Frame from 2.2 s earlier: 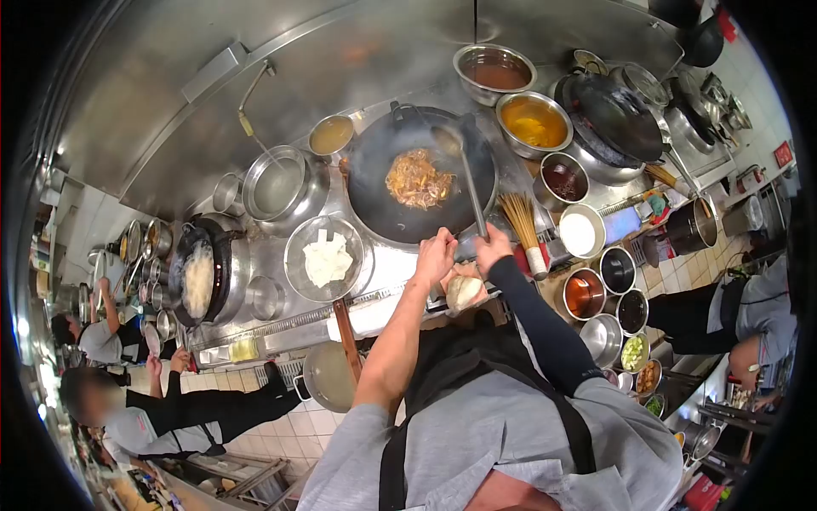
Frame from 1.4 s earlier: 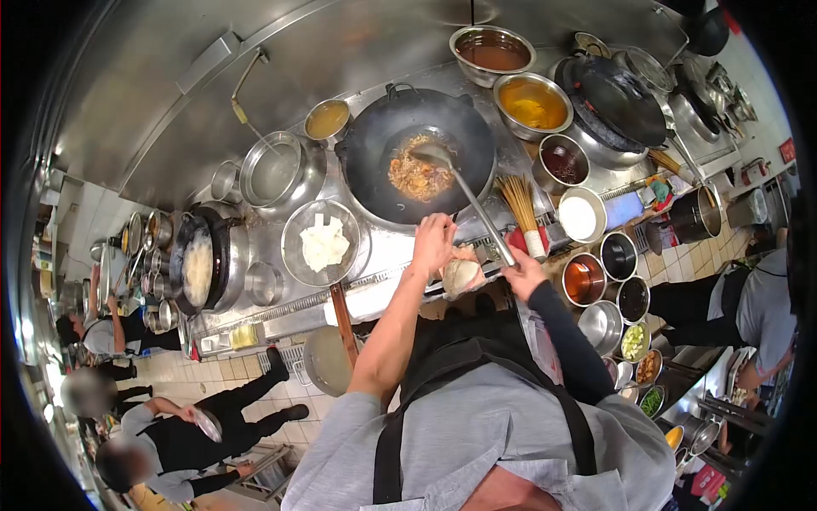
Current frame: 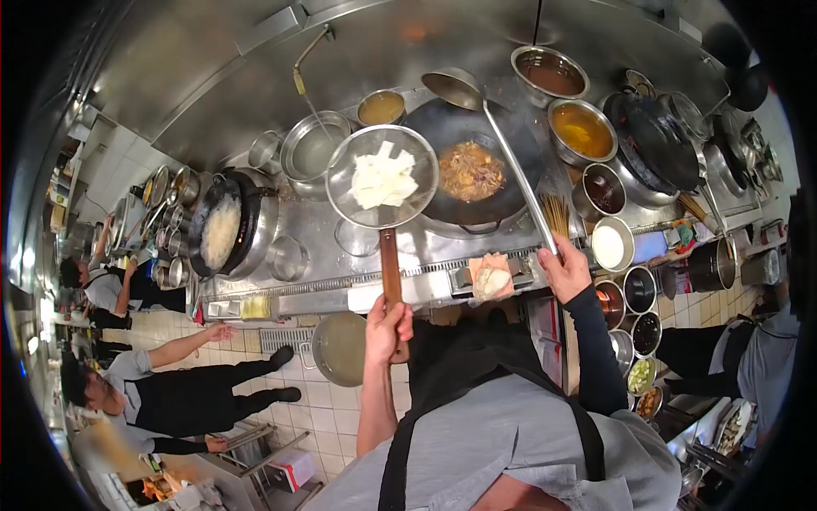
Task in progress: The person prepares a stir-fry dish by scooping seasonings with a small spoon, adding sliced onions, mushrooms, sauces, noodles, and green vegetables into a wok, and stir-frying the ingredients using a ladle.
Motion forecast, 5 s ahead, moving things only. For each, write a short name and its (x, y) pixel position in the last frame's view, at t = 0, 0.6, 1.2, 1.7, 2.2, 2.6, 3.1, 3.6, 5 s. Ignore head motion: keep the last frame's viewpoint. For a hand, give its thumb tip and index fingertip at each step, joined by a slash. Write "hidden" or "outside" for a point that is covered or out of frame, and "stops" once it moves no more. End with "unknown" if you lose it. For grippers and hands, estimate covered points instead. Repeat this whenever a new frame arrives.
black wok: (467, 162) (467, 162) (467, 162) (467, 162) (467, 162) (467, 162) (480, 166) (480, 174) (466, 161)
long steel ladle: (500, 141) (496, 196) (503, 170) (490, 190) (511, 171) (431, 223) (408, 279) stops
mesh strainer with wooden handle: (382, 176) (440, 134) (411, 129) (346, 219) (357, 224) stops
white food slices: (383, 178) (470, 164) (470, 172) stops
left hand: (401, 306)/(401, 302) (436, 257)/(429, 243) (412, 266)/(399, 244) (377, 313)/(377, 311) (382, 291)/(372, 281) (451, 256)/(449, 245) (491, 264)/(487, 240) (502, 274)/(501, 255) (458, 405)/(459, 401)
right hand: (542, 254)/(545, 238) (509, 245)/(509, 248) (516, 244)/(522, 240) (520, 247)/(522, 238) (523, 248)/(522, 245) (476, 295)/(468, 286) (479, 337)/(478, 324) (626, 442)/(629, 436) (643, 440)/(647, 437)

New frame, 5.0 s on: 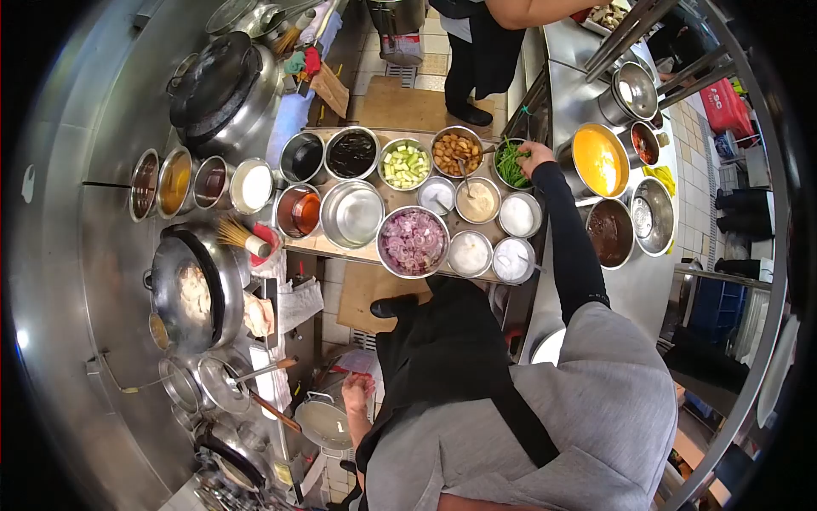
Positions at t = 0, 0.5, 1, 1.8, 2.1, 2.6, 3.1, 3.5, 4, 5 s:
long steel ladle: (253, 374) (253, 374) (253, 374) (253, 374) (253, 374) (253, 374) (253, 374) (253, 374) (253, 374) (172, 196)
bunch of green vegetable stalks: hidden hidden (534, 165) (243, 182) (180, 284) (187, 296) stops
wadded white cloth: (259, 316) (259, 316) (259, 316) (259, 316) (259, 316) (259, 316) (250, 313) (242, 347) (285, 439) (401, 435)
left hand: (363, 380)/(363, 375) (376, 400)/(378, 398) (345, 379)/(348, 378) (341, 389)/(344, 386) (351, 405)/(354, 402) (253, 368)/(253, 369) (249, 319)/(238, 322) (219, 362)/(213, 359) (276, 437)/(275, 443) (400, 429)/(401, 429)
right hand: (519, 160)/(518, 153) (525, 168)/(524, 161) (531, 166)/(530, 162) (196, 240)/(191, 229) (150, 298)/(147, 295) (195, 304)/(192, 302) (277, 313)/(277, 313) (223, 328)/(232, 345) (272, 398)/(271, 392) (194, 215)/(198, 210)

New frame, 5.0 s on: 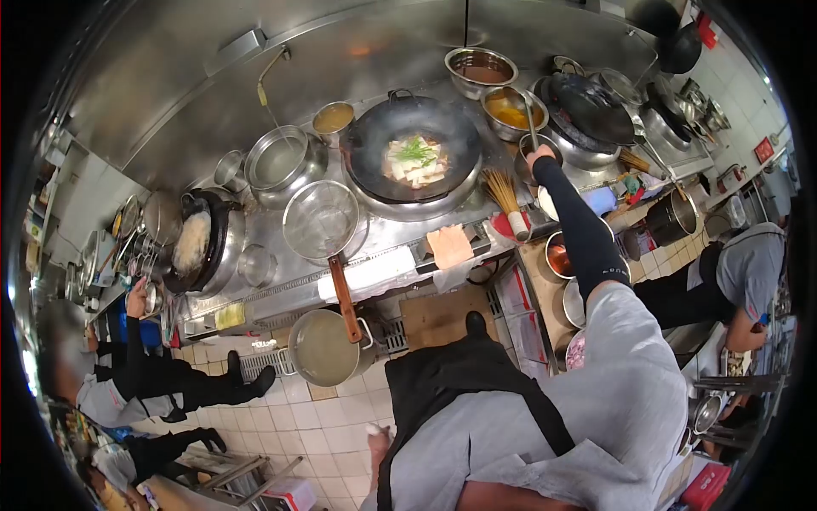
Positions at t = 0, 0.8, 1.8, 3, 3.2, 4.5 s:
long steel ladle: (530, 121) (440, 132) (339, 360) (438, 153) (454, 116) (439, 172)
wadded white cloth: (374, 431) (396, 405) (388, 453) (385, 407) (396, 407) (404, 226)
left hand: (388, 428)/(387, 429) (411, 403)/(403, 406) (397, 446)/(392, 449) (401, 405)/(392, 405) (414, 405)/(403, 404) (396, 209)/(416, 212)
right hand: (528, 153)/(532, 156) (458, 177)/(461, 175) (370, 374)/(376, 371) (469, 204)/(471, 199) (491, 187)/(488, 172) (479, 207)/(480, 198)

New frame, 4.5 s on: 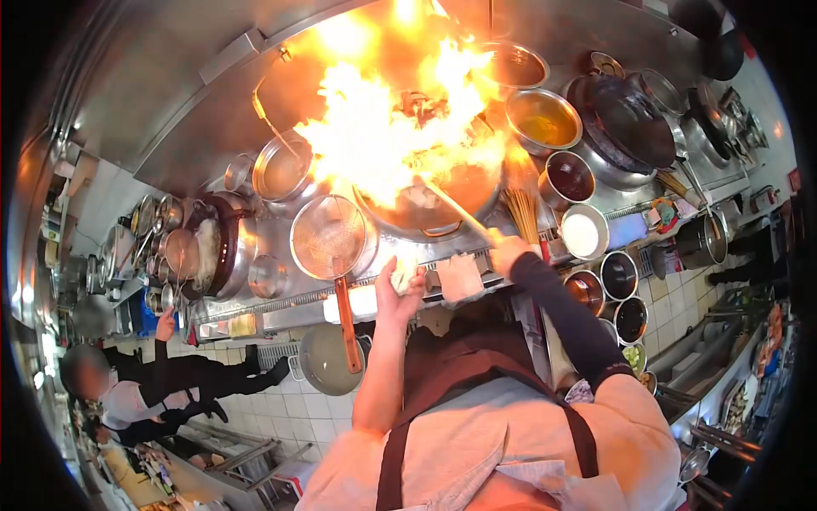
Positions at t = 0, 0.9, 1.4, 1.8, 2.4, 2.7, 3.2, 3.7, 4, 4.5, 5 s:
black wok: (429, 166) (429, 182) (429, 175) (428, 177) (427, 166) (424, 164) (424, 164) (428, 193) (429, 209) (427, 195) (427, 186)
long steel ladle: (449, 202) (472, 220) (466, 220) (467, 219) (475, 223) (479, 168) (432, 176) (476, 220) (467, 210) (466, 207) (467, 197)
white food slices: hidden hidden (436, 181) (427, 182) (428, 168) (426, 162) (417, 176) (437, 184) (426, 155) (425, 161) (424, 153)
wadded white cloth: (403, 273) (430, 254) (427, 249) (423, 244) (425, 233) (421, 294) (425, 248) (431, 256) (442, 292) (436, 277) (434, 272)
left hand: (395, 254)/(417, 259) (439, 248)/(442, 250) (436, 246)/(439, 248) (436, 242)/(438, 244) (434, 226)/(435, 229) (414, 274)/(427, 280) (411, 229)/(427, 242) (438, 244)/(442, 247) (454, 284)/(459, 287) (448, 271)/(453, 272) (444, 265)/(447, 265)
right hand: (491, 249)/(493, 237) (524, 271)/(522, 254) (517, 269)/(517, 251) (520, 268)/(517, 246) (525, 273)/(524, 253) (489, 235)/(499, 219) (465, 223)/(467, 208) (534, 293)/(526, 274) (509, 272)/(511, 254) (508, 266)/(511, 245) (509, 256)/(511, 235)

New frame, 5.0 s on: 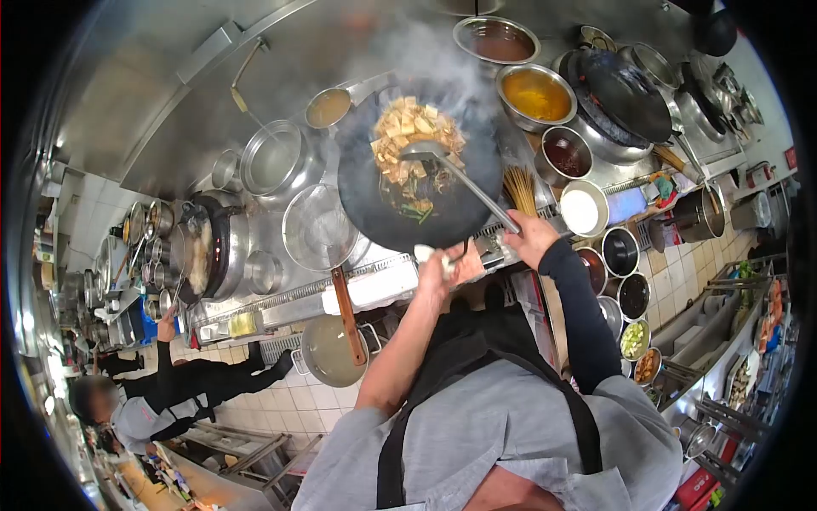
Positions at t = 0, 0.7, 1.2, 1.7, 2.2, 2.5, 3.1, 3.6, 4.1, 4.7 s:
black wok: (420, 169) (420, 145) (420, 145) (423, 181) (428, 202) (423, 171) (420, 179) (419, 146) (419, 146) (424, 170)
long steel ladle: (463, 179) (479, 142) (426, 152) (478, 193) (468, 197) (465, 187) (471, 183) (462, 177) (451, 161) (475, 204)
white food slices: (415, 135) (421, 145) (415, 156) (431, 166) (421, 146) (422, 159) (414, 135) (419, 148) (420, 158) (433, 181)
wadded white cloth: (433, 257) (427, 287) (420, 232) (436, 251) (443, 279) (436, 254) (438, 267) (438, 250) (417, 252) (424, 229)
left hand: (442, 249)/(446, 249) (422, 266)/(432, 271) (402, 213)/(423, 223) (441, 229)/(443, 232) (453, 270)/(457, 271) (446, 244)/(450, 245) (449, 256)/(454, 258) (430, 227)/(440, 233) (397, 231)/(421, 242) (430, 223)/(435, 223)
right hand: (510, 238)/(511, 216) (492, 214)/(500, 196) (458, 199)/(459, 185) (539, 260)/(531, 239) (523, 261)/(520, 231) (517, 248)/(514, 223) (523, 250)/(523, 224) (490, 230)/(494, 217) (487, 210)/(489, 199) (556, 261)/(544, 234)

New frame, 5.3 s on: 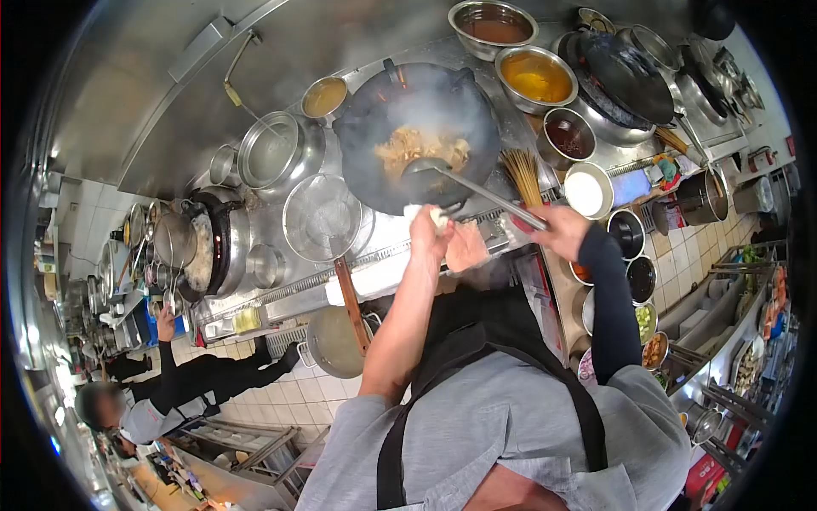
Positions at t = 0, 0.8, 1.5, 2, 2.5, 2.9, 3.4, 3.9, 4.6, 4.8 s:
black wok: (420, 146) (416, 156) (414, 131) (418, 135) (424, 169) (419, 150) (417, 157) (417, 153) (416, 133) (416, 133)
long steel ladle: (472, 188) (488, 177) (460, 122) (462, 174) (469, 170) (468, 187) (464, 169) (465, 162) (438, 125) (430, 143)
white food slices: (421, 153) (412, 137) (412, 137) (422, 141) (417, 133) (417, 150) (416, 143) (411, 133) (417, 139) (421, 139)
wadded white cloth: (426, 216) (431, 232) (416, 268) (423, 202) (445, 261) (431, 229) (433, 233) (437, 241) (433, 236) (429, 223)
left hand: (434, 210)/(438, 209) (440, 225)/(445, 224) (407, 247)/(425, 253) (434, 198)/(434, 202) (456, 250)/(465, 248) (440, 226)/(444, 226) (444, 227)/(447, 227) (446, 230)/(450, 229) (424, 211)/(438, 218) (411, 206)/(440, 207)
right hand: (538, 238)/(529, 213) (560, 238)/(553, 209) (483, 186)/(487, 179) (524, 228)/(514, 204) (522, 235)/(521, 208) (528, 239)/(525, 218) (517, 226)/(514, 204) (518, 223)/(519, 198) (463, 182)/(470, 163) (451, 192)/(457, 178)

